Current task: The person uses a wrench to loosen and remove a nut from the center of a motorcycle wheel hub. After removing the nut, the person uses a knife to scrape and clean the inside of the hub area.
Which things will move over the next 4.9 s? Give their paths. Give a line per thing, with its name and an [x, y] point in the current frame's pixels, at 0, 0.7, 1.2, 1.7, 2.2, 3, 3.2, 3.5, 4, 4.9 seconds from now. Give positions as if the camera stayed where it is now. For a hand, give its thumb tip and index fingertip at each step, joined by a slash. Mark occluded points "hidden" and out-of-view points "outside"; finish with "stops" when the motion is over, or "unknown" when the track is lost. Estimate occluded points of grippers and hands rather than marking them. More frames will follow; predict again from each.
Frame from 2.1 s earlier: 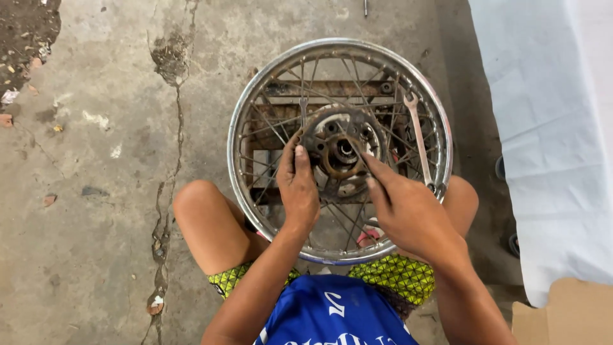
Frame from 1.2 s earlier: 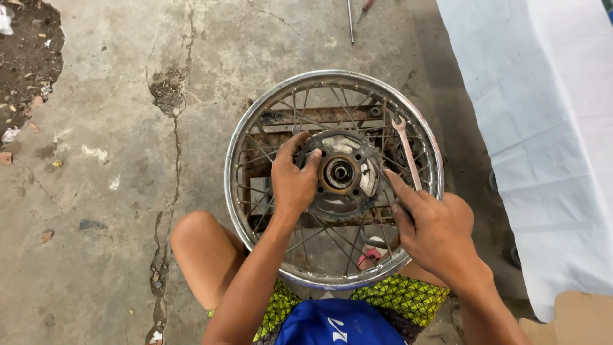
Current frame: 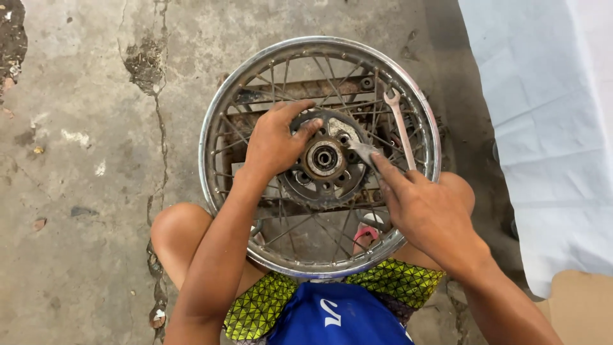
scraper knife with black handle: [377, 167] [390, 179] [384, 174] [378, 170] [363, 184] [357, 176] [353, 190] [351, 192] [352, 186] [356, 184]
left hand: [320, 125]/[314, 103] [287, 128]/[287, 124] [290, 131]/[290, 126] [275, 130]/[284, 130] [288, 136]/[279, 129] [290, 140]/[275, 116] [290, 140]/[275, 116] [289, 138]/[275, 114] [289, 136]/[277, 117] [289, 141]/[269, 122]
right hand: [386, 188]/[376, 163] [401, 202]/[390, 166] [389, 188]/[384, 156] [375, 197]/[369, 160] [362, 206]/[354, 173] [370, 194]/[353, 160] [354, 211]/[349, 175] [353, 203]/[343, 163] [351, 204]/[336, 169] [355, 206]/[343, 169]

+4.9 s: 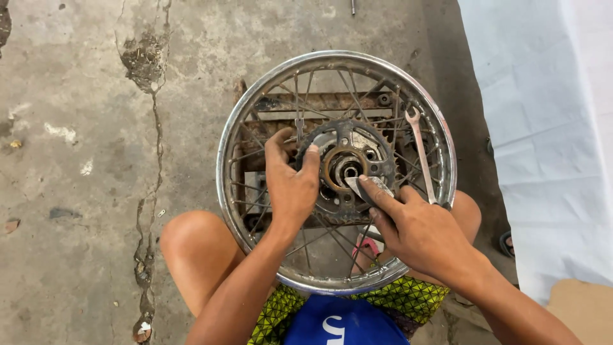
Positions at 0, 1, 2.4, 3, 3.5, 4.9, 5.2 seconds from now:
scraper knife with black handle: [377, 196] [380, 192] [379, 177] [375, 184] [372, 200] [385, 167] [379, 177]
left hand: [314, 150]/[292, 129] [359, 204]/[297, 147] [332, 194]/[304, 139] [326, 193]/[305, 130] [326, 185]/[287, 134] [331, 162]/[295, 143] [335, 160]/[301, 130]
right hand: [376, 217]/[364, 180] [374, 207]/[370, 180] [383, 190]/[371, 164] [377, 195]/[365, 171] [372, 218]/[362, 190] [381, 184]/[366, 141] [378, 198]/[366, 165]

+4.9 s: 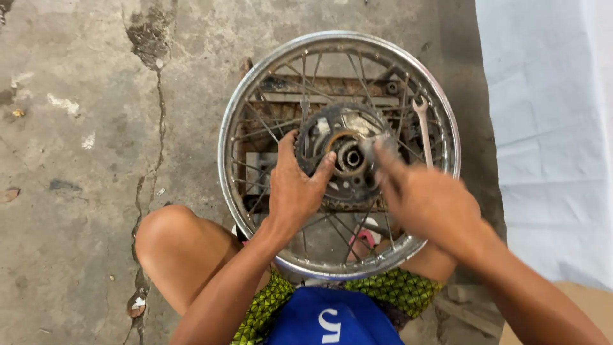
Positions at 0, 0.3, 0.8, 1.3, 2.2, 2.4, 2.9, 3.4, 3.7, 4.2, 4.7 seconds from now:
dark metal sprocket: [347, 153] [350, 156] [345, 160] [349, 158] [347, 159] [348, 161] [347, 163] [351, 163] stops
scraper knife with black handle: [386, 158] [379, 168] [375, 169] [378, 157] [385, 164] [387, 157] [386, 182] [383, 160] [390, 166] [382, 183] [385, 160]
left hand: [331, 149]/[295, 128] [335, 148]/[303, 116] [331, 152]/[297, 128] [330, 157]/[304, 121] [321, 158]/[298, 135] [346, 173]/[300, 136] [332, 162]/[308, 120] [332, 160]/[320, 124] stops
right hand: [381, 175]/[369, 131] [378, 189]/[367, 156] [375, 189]/[369, 164] [377, 170]/[370, 139] [397, 187]/[378, 159] [400, 176]/[379, 147] [400, 200]/[382, 183] [387, 178]/[373, 162] [394, 185]/[380, 170] [393, 207]/[379, 188] [391, 180]/[379, 167]

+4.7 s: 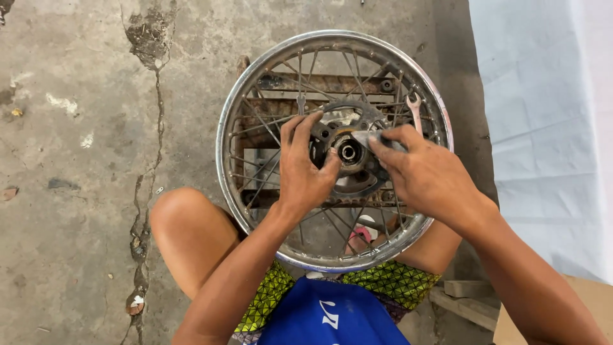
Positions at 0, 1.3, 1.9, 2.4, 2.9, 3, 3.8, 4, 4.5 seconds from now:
dark metal sprocket: [350, 149] [351, 145] [353, 147] [349, 150] [352, 153] [352, 152] [341, 152] [337, 148] [339, 148]
scraper knife with black handle: [381, 144] [380, 162] [388, 165] [382, 158] [378, 159] [381, 162] [370, 173] [373, 148] [373, 165]
left hand: [331, 147]/[320, 110] [331, 142]/[323, 103] [340, 146]/[345, 98] [328, 125]/[321, 111] [318, 112]/[323, 122] [315, 109]/[318, 120] [320, 158]/[297, 139] [317, 146]/[302, 128] [314, 136]/[291, 125]
right hand: [387, 162]/[375, 151] [395, 179]/[379, 162] [398, 183]/[379, 170] [394, 177]/[377, 160] [393, 186]/[375, 159] [397, 187]/[377, 159] [375, 202]/[363, 168] [382, 178]/[364, 142] [379, 179]/[363, 169]

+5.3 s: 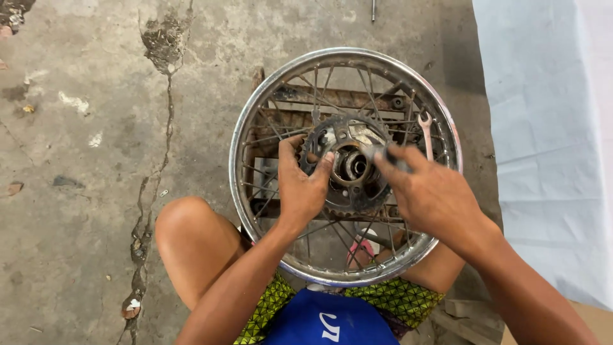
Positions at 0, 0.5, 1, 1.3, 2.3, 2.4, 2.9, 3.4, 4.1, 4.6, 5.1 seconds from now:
scraper knife with black handle: [389, 160] [390, 164] [381, 170] [384, 177] [381, 184] [394, 167] [378, 186] [409, 201] [406, 190] [389, 183] [394, 181]
left hand: [328, 149]/[304, 134] [328, 160]/[300, 141] [334, 152]/[301, 127] [335, 154]/[303, 128] [335, 151]/[307, 123] [335, 152]/[306, 125] [342, 160]/[300, 131] [345, 173]/[311, 136] [340, 175]/[305, 137] stops
right hand: [396, 175]/[378, 163] [397, 188]/[381, 173] [382, 185]/[368, 177] [390, 190]/[372, 180] [389, 204]/[372, 191] [399, 186]/[386, 168] [383, 213]/[368, 187] [420, 216]/[408, 180] [416, 224]/[411, 184] [396, 218]/[390, 183] [407, 212]/[397, 180]

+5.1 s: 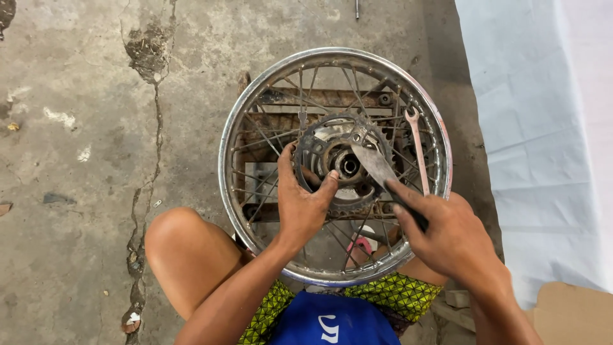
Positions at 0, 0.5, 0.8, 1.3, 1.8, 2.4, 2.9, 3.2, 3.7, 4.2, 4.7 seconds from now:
scraper knife with black handle: [388, 183] [389, 199] [385, 174] [386, 170] [394, 197] [387, 188] [385, 185] [382, 181] [388, 196] [390, 178] [393, 177]
left hand: [334, 176]/[296, 142] [332, 176]/[305, 136] [331, 175]/[301, 136] [332, 173]/[303, 135] [331, 175]/[306, 137] [332, 176]/[305, 138] [332, 175]/[302, 138] [333, 175]/[301, 137] [339, 164]/[296, 130] [336, 165]/[294, 132] [334, 178]/[308, 140]
right hand: [402, 214]/[391, 182] [404, 231]/[394, 202] [401, 204]/[390, 174] [402, 203]/[393, 170] [410, 229]/[398, 202] [405, 220]/[392, 192] [402, 218]/[389, 188] [398, 212]/[386, 182] [401, 227]/[390, 201] [406, 199]/[394, 177] [408, 198]/[399, 180]

